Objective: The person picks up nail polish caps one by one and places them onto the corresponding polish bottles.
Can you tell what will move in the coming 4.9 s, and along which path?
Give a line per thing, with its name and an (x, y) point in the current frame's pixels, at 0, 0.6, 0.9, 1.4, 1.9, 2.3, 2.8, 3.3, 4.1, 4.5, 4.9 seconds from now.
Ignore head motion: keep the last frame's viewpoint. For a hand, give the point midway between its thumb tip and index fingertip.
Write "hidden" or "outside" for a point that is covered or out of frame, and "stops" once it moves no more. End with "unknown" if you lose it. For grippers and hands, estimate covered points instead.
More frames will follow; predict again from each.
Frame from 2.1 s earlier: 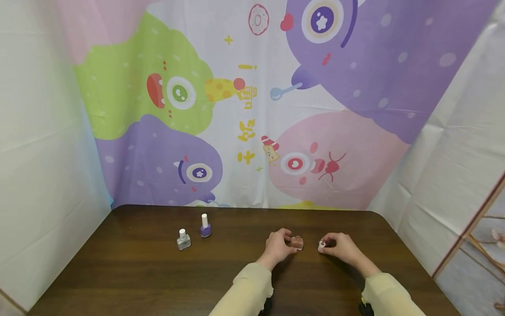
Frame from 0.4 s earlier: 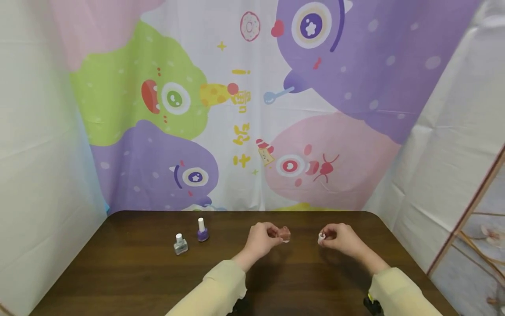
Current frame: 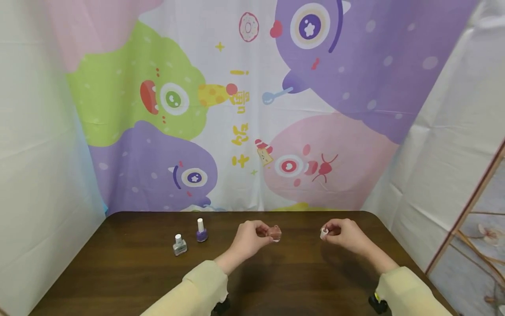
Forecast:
dusty pink nail polish bottle: (275, 233) (263, 231) (258, 229) (251, 229) (252, 239) (254, 247) (260, 257) (262, 261) stops
white nail polish cap with brush: (324, 233) (321, 223) (320, 216) (314, 215) (306, 219) (300, 221) (294, 231) (293, 237) (289, 244) (287, 247) (284, 248)
left hand: (269, 231) (258, 229) (253, 227) (246, 228) (245, 238) (248, 245) (253, 254) (256, 258) (257, 258) unknown
right hand: (316, 232) (314, 221) (311, 215) (307, 212) (303, 219) (297, 219) (289, 227) (287, 233) (283, 240) (280, 244) (278, 245)

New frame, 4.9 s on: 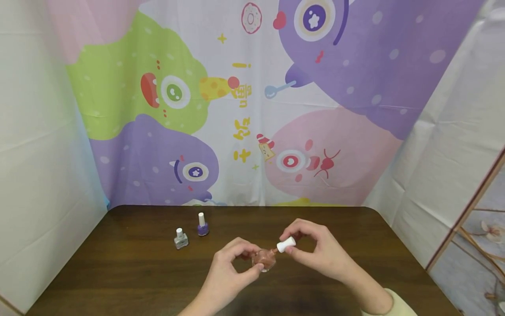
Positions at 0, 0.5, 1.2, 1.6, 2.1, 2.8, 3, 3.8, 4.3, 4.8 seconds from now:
dusty pink nail polish bottle: (265, 259) (267, 260) (271, 261) (273, 259) (274, 255) stops
white nail polish cap with brush: (286, 244) (283, 245) (279, 246) (279, 243) (279, 239) (279, 236) (277, 238) stops
left hand: (260, 254) (263, 254) (266, 254) (267, 251) (268, 249) stops
right hand: (279, 241) (276, 242) (272, 243) (273, 240) (273, 238) (269, 232) stops

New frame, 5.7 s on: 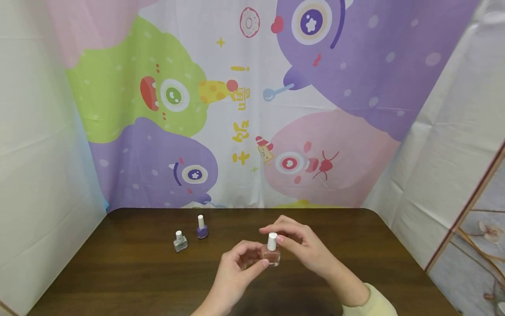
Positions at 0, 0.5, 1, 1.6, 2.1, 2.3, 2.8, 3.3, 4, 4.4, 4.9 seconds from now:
right hand: (265, 231) (267, 234) (267, 236) (270, 237) (267, 235) (264, 233) (265, 236) (266, 237) (270, 240) (270, 242) (264, 237)

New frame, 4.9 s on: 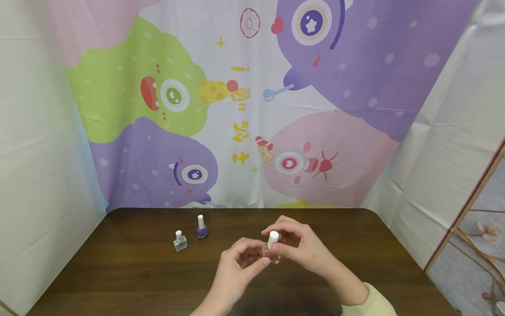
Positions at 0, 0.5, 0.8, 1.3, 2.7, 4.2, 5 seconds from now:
dusty pink nail polish bottle: (271, 254) (271, 257) (271, 257) (273, 257) (270, 253) (234, 238) (206, 231)
white nail polish cap with brush: (273, 239) (273, 242) (274, 241) (275, 242) (271, 240) (234, 227) (205, 223)
left hand: (266, 248) (266, 248) (266, 249) (267, 250) (266, 250) (232, 234) (207, 228)
right hand: (264, 237) (265, 236) (267, 238) (268, 238) (265, 237) (289, 225) (297, 239)

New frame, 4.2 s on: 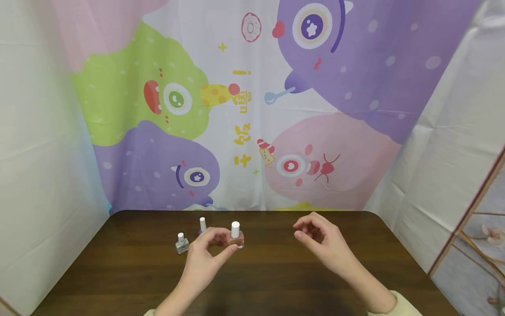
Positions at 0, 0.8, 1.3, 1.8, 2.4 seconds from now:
dusty pink nail polish bottle: (235, 241) (208, 233) (206, 239) (207, 245) (209, 249)
white nail polish cap with brush: (235, 229) (206, 225) (204, 232) (207, 237) (208, 241)
left hand: (233, 236) (208, 230) (205, 236) (207, 241) (207, 245)
right hand: (290, 227) (299, 242) (299, 250) stops

